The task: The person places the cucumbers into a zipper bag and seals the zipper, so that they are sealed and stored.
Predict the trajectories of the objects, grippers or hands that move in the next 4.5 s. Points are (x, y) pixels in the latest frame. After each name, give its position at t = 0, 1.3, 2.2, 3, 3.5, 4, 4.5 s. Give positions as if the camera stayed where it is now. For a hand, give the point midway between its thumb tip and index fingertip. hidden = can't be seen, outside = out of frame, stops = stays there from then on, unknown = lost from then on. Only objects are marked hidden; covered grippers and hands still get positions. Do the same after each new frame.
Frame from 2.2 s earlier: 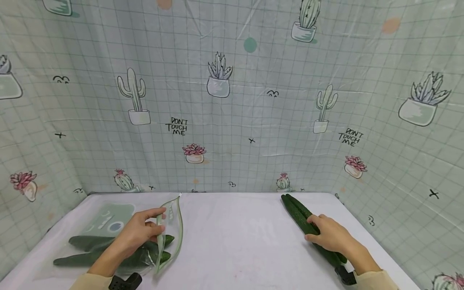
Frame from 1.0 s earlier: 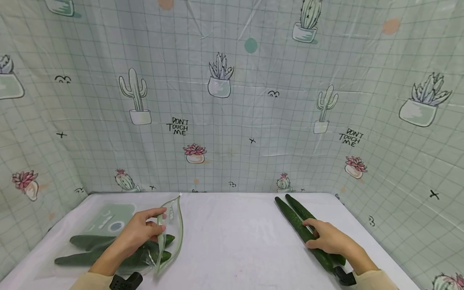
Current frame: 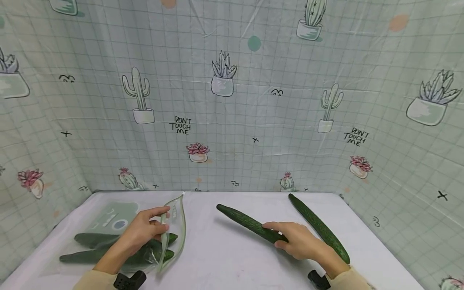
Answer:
green cucumber: (262, 230) (183, 227) (173, 230) (166, 228) (144, 231) (137, 232) (138, 231)
left hand: (174, 215) (177, 216) (176, 216) (174, 212) (171, 209) (169, 209) (164, 208)
right hand: (269, 233) (206, 228) (204, 230) (204, 223) (186, 222) (176, 223) (184, 226)

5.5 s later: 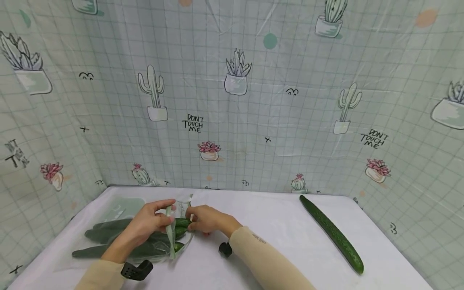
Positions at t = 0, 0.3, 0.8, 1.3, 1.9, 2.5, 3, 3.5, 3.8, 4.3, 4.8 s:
green cucumber: (334, 231) (334, 231) (334, 231) (334, 231) (334, 231) (335, 232) (334, 232) (324, 231) (302, 224) (248, 220) (200, 213)
right hand: (190, 224) (187, 224) (188, 224) (220, 220) (290, 220) (327, 224) (330, 229) (322, 229) (303, 223) (257, 221) (217, 214)

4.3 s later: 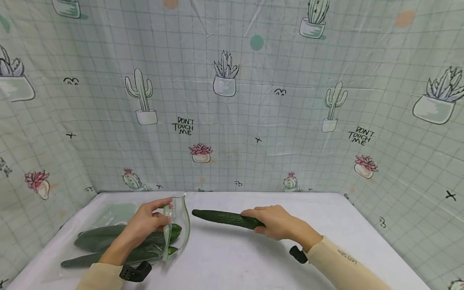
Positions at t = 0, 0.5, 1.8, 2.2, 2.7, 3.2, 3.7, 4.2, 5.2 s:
green cucumber: (240, 220) (192, 215) (175, 220) (170, 219) (148, 217) (147, 217) (142, 219) (142, 218) (137, 219)
right hand: (249, 221) (210, 216) (205, 222) (203, 218) (182, 215) (187, 220) stops

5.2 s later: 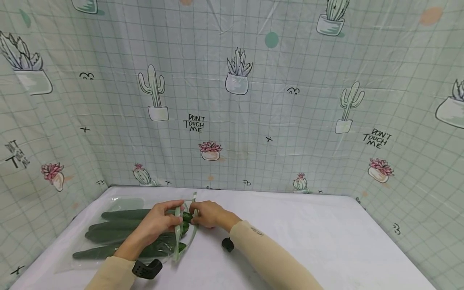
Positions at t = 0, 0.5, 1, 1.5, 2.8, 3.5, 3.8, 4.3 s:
left hand: (186, 208) (188, 210) (187, 208) (181, 199) (193, 189) stops
right hand: (193, 217) (201, 212) (200, 197) (196, 194) (193, 196) (196, 197) (197, 203) (198, 215)

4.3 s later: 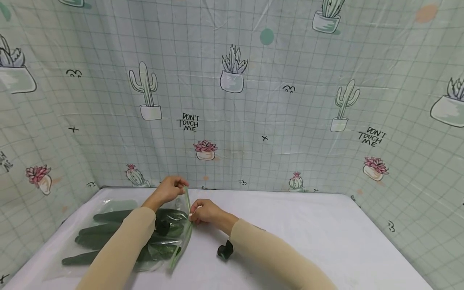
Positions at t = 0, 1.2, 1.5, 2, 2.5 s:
right hand: (194, 216) (186, 250) (182, 262) (182, 265) (210, 240)

